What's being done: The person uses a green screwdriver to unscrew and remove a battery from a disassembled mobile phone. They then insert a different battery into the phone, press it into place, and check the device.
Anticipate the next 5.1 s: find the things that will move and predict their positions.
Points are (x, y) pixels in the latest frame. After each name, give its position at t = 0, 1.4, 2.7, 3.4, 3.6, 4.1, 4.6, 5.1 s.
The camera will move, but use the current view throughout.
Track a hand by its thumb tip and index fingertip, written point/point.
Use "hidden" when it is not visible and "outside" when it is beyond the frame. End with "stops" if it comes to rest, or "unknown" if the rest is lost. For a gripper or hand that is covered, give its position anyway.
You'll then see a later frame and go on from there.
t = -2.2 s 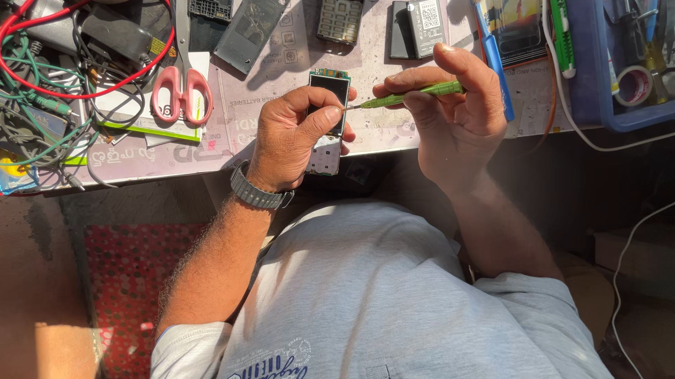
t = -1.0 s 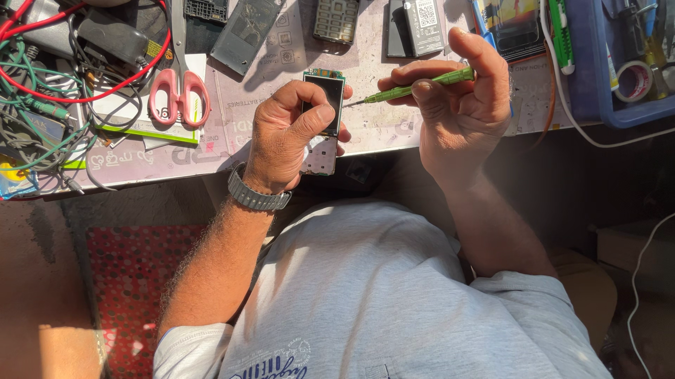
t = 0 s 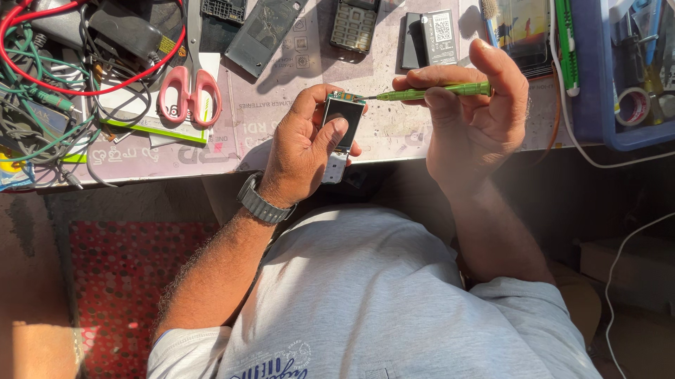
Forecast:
green screwdriver: (427, 93) (387, 114) (352, 103) (364, 95) (371, 88) (382, 96) (366, 88) (354, 96)
left hand: (344, 121)/(342, 93) (342, 119)/(340, 94) (339, 114)/(337, 91) (341, 111)/(340, 95) (341, 108)/(334, 96) (341, 113)/(337, 102) (346, 148)/(328, 95) (331, 144)/(336, 106)
right hand: (434, 96)/(479, 47) (384, 115)/(409, 92) (360, 104)/(371, 86) (370, 91)/(373, 55) (370, 86)/(379, 49) (379, 90)/(393, 53) (361, 87)/(360, 54) (350, 86)/(343, 52)

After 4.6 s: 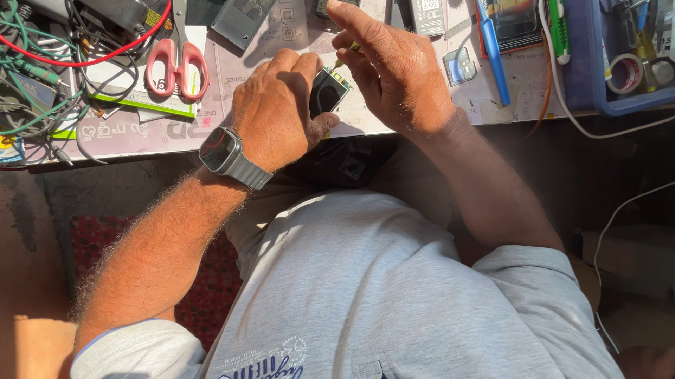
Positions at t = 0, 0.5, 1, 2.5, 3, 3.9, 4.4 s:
green screwdriver: (350, 51) (338, 60) (339, 60) (349, 50) (354, 53) (384, 65) (383, 71)
left hand: (336, 122)/(315, 67) (321, 119)/(324, 79) (324, 120)/(324, 80) (326, 115)/(324, 85) (324, 117)/(322, 89) (323, 114)/(329, 78) (324, 118)/(328, 82)
right hand: (346, 52)/(341, 11) (335, 52)/(324, 10) (339, 50)/(329, 11) (347, 40)/(343, 8) (344, 42)/(343, 3) (382, 68)/(405, 21) (382, 75)/(405, 29)

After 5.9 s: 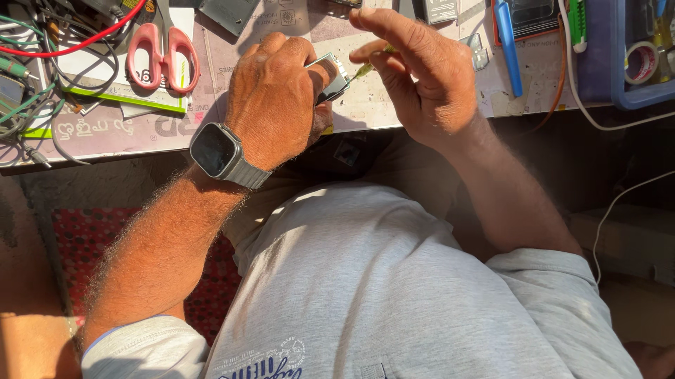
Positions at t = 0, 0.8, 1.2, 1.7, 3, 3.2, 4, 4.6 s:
phone circuit board with screen: (325, 85) (328, 83) (329, 84) (317, 89) (328, 103) (328, 101) (336, 96) (334, 104)
green screwdriver: (372, 64) (373, 68) (381, 63) (443, 50) (434, 46) (428, 58) (403, 57) (399, 65)
left hand: (326, 107)/(332, 68) (326, 102)/(333, 71) (324, 102)/(333, 70) (319, 96)/(325, 70) (301, 85)/(342, 62) (305, 84)/(341, 59) (322, 86)/(344, 64) (321, 83)/(327, 78)
right hand: (376, 56)/(367, 16) (363, 56)/(369, 19) (357, 68)/(364, 17) (459, 32)/outside (395, 62)/(384, 56) (388, 61)/(384, 62) (362, 79)/(363, 75) (354, 87)/(358, 76)

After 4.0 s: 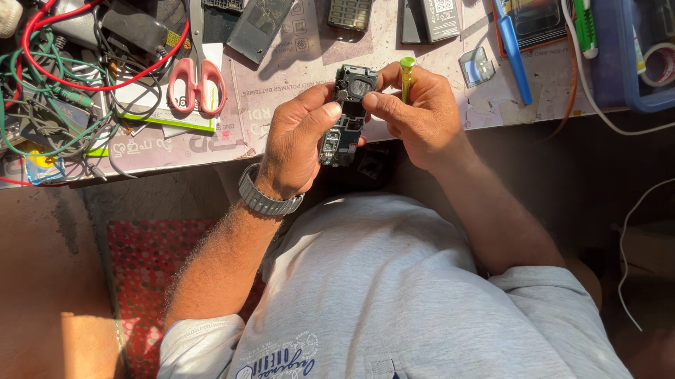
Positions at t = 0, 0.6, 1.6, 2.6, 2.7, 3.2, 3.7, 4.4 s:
phone circuit board with screen: (347, 116) (346, 123) (345, 127) (336, 107) (335, 107) (321, 87) (312, 81) (321, 82)
green screwdriver: (406, 80) (405, 86) (400, 82) (385, 94) (385, 96) (403, 89) (540, 40) (526, 52)
left hand: (333, 107)/(354, 86) (334, 104)/(340, 98) (331, 97)/(338, 96) (313, 73)/(322, 76) (313, 73)/(323, 76) (311, 74)/(329, 52) (291, 68)/(319, 50) (325, 85)/(335, 54)
right hand: (371, 100)/(373, 95) (364, 106)/(368, 96) (362, 107)/(369, 102) (361, 117)/(361, 102) (359, 121)/(362, 101) (360, 107)/(358, 95) (526, 50)/(540, 33) (422, 92)/(435, 70)

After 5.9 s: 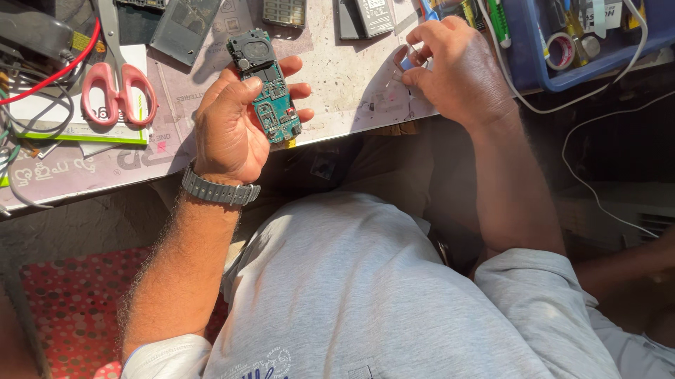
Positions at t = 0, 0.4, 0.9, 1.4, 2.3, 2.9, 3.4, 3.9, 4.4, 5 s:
phone circuit board with screen: (266, 87) (268, 94) (269, 91) (270, 89) (267, 96) (265, 96) (264, 95) (268, 90) (246, 71) (257, 81)
small metal shield plate with label: (408, 61) (386, 70) (325, 72) (316, 76) (309, 81) (305, 86) (311, 87) (341, 85) (335, 78) (335, 78)
left hand: (254, 83)/(271, 55) (253, 86)/(272, 62) (265, 76)/(270, 66) (257, 74)/(272, 59) (281, 84)/(269, 68) (281, 90)/(266, 64) (243, 79)/(260, 51) (261, 80)/(262, 55) (222, 59)/(231, 33) (264, 80)/(265, 47)
right hand: (406, 79)/(412, 43) (387, 78)/(397, 65) (326, 74)/(331, 52) (319, 81)/(331, 74) (328, 88)/(329, 56) (319, 111)/(310, 54) (315, 109)/(316, 63) (344, 104)/(346, 60) (365, 144)/(343, 95) (335, 164)/(344, 153)

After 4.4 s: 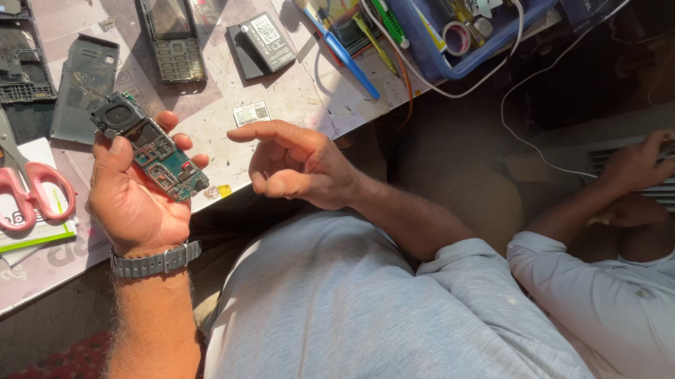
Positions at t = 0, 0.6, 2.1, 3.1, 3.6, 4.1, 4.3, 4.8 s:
phone circuit board with screen: (150, 145) (166, 150) stops
black phone battery with label: (269, 41) (269, 41) (269, 90) (293, 99) (302, 102) stops
black phone battery with label: (246, 54) (246, 54) (246, 54) (243, 56) (272, 43) (259, 44) (256, 55) (257, 53)
left hand: (119, 143)/(125, 115) (173, 148)/(166, 117) (166, 150)/(164, 121) (171, 152)/(166, 123) (170, 153)/(167, 124) (169, 152)/(165, 124) (170, 153)/(165, 124) (162, 157)/(165, 123)
right hand: (267, 187)/(238, 147) (261, 207)/(266, 194) (285, 70)/(252, 81) (243, 79)/(263, 47) (292, 44)/(276, 44) (273, 42)/(266, 27) (275, 47)/(276, 31) (303, 117)/(308, 84)

